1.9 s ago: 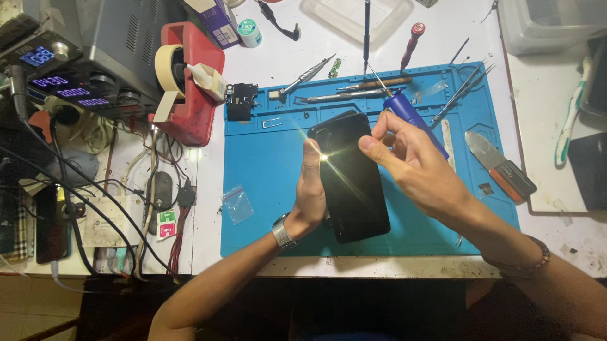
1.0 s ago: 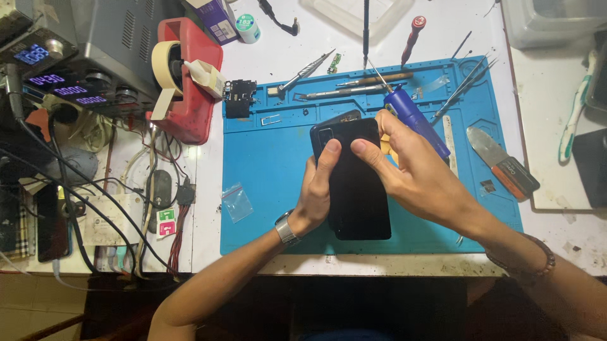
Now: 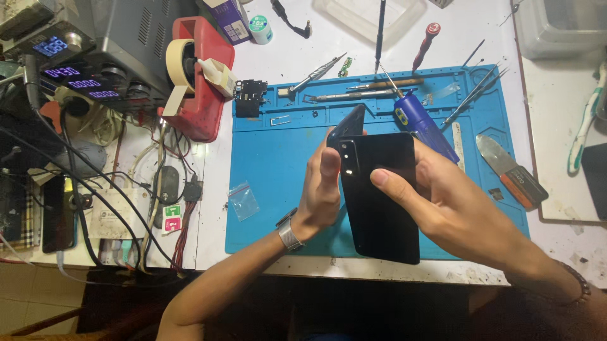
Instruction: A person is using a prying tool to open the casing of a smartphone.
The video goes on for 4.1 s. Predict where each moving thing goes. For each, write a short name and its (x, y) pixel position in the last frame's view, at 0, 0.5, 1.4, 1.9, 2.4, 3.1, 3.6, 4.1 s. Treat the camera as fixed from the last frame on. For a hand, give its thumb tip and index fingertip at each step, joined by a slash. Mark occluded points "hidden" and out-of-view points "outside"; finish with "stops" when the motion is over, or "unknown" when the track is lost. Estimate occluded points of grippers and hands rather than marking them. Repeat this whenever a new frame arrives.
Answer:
smartphone body: (345, 142) (326, 151) (327, 147) (329, 154) (329, 156) (333, 160) (328, 156) (296, 154)
black phone back cover: (380, 197) (436, 194) (522, 127) stops
left hand: (326, 153)/(368, 137) (304, 141)/(344, 122) (324, 118)/(326, 99) (290, 109)/(352, 134) (280, 117)/(359, 141) (282, 128)/(361, 139) (288, 110)/(354, 137) (312, 137)/(333, 151)
right hand: (377, 172)/(423, 188) (421, 151)/(393, 142) (513, 51)/(539, 44) (455, 73)/(478, 68) (438, 91)/(457, 81) (430, 97)/(441, 87) (433, 96)/(448, 119) (362, 173)/(377, 179)

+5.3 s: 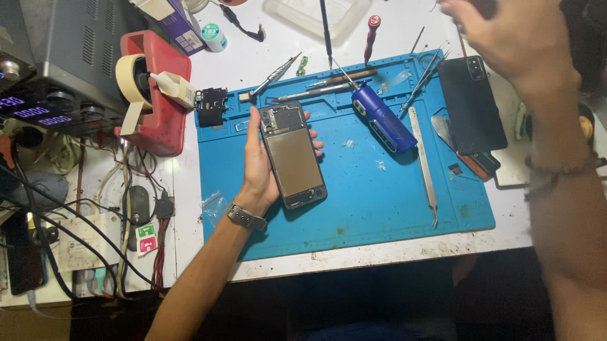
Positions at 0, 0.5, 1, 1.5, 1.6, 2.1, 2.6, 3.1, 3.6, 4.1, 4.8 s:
smartphone body: (293, 155) (279, 151) (253, 144) (235, 137) (237, 138) (245, 142) (229, 138) (232, 139) (244, 146) (249, 149) (262, 159)
black phone back cover: (472, 105) (472, 105) (472, 105) (472, 105) (472, 105) (478, 106) (345, 171) stops
clear plastic container: (318, 13) (318, 13) (438, 122) (350, 158) stops
silver precision screwdriver: (275, 76) (275, 76) (275, 76) (275, 76) (275, 76) (275, 76) (275, 76) (275, 76) (254, 74) (254, 51) (320, 102)
left hand: (253, 109)/(310, 115) (235, 108)/(296, 109) (195, 107)/(261, 101) (180, 102)/(243, 99) (182, 101)/(246, 98) (192, 103)/(255, 103) (171, 103)/(234, 99) (176, 102)/(238, 102) (195, 99)/(258, 122) (198, 103)/(268, 109) (227, 107)/(274, 96)

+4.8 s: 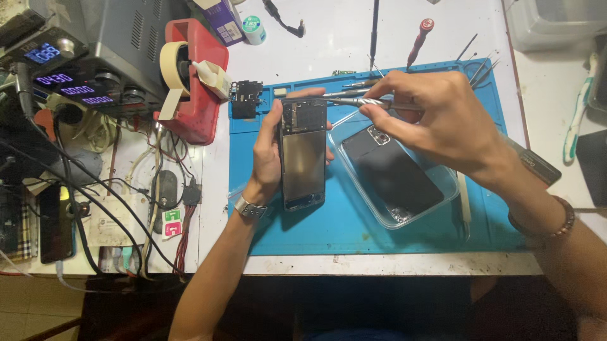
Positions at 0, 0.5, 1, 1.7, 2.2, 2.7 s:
smartphone body: (303, 154) (306, 163) (307, 162) (311, 163) (313, 164) (316, 165)
silver precision screwdriver: (372, 102) (378, 133) (376, 136) (369, 139) (372, 143) (375, 145)
left hand: (277, 99)/(322, 92) (279, 102)/(326, 102) (280, 105)/(323, 103) (296, 122)/(324, 101) (299, 120)/(327, 104) (303, 123)/(332, 106)
right hand: (362, 112)/(368, 106) (368, 146)/(379, 137) (370, 146)/(378, 137) (363, 142)/(385, 151) (353, 166)/(371, 113) (367, 155)/(383, 149)

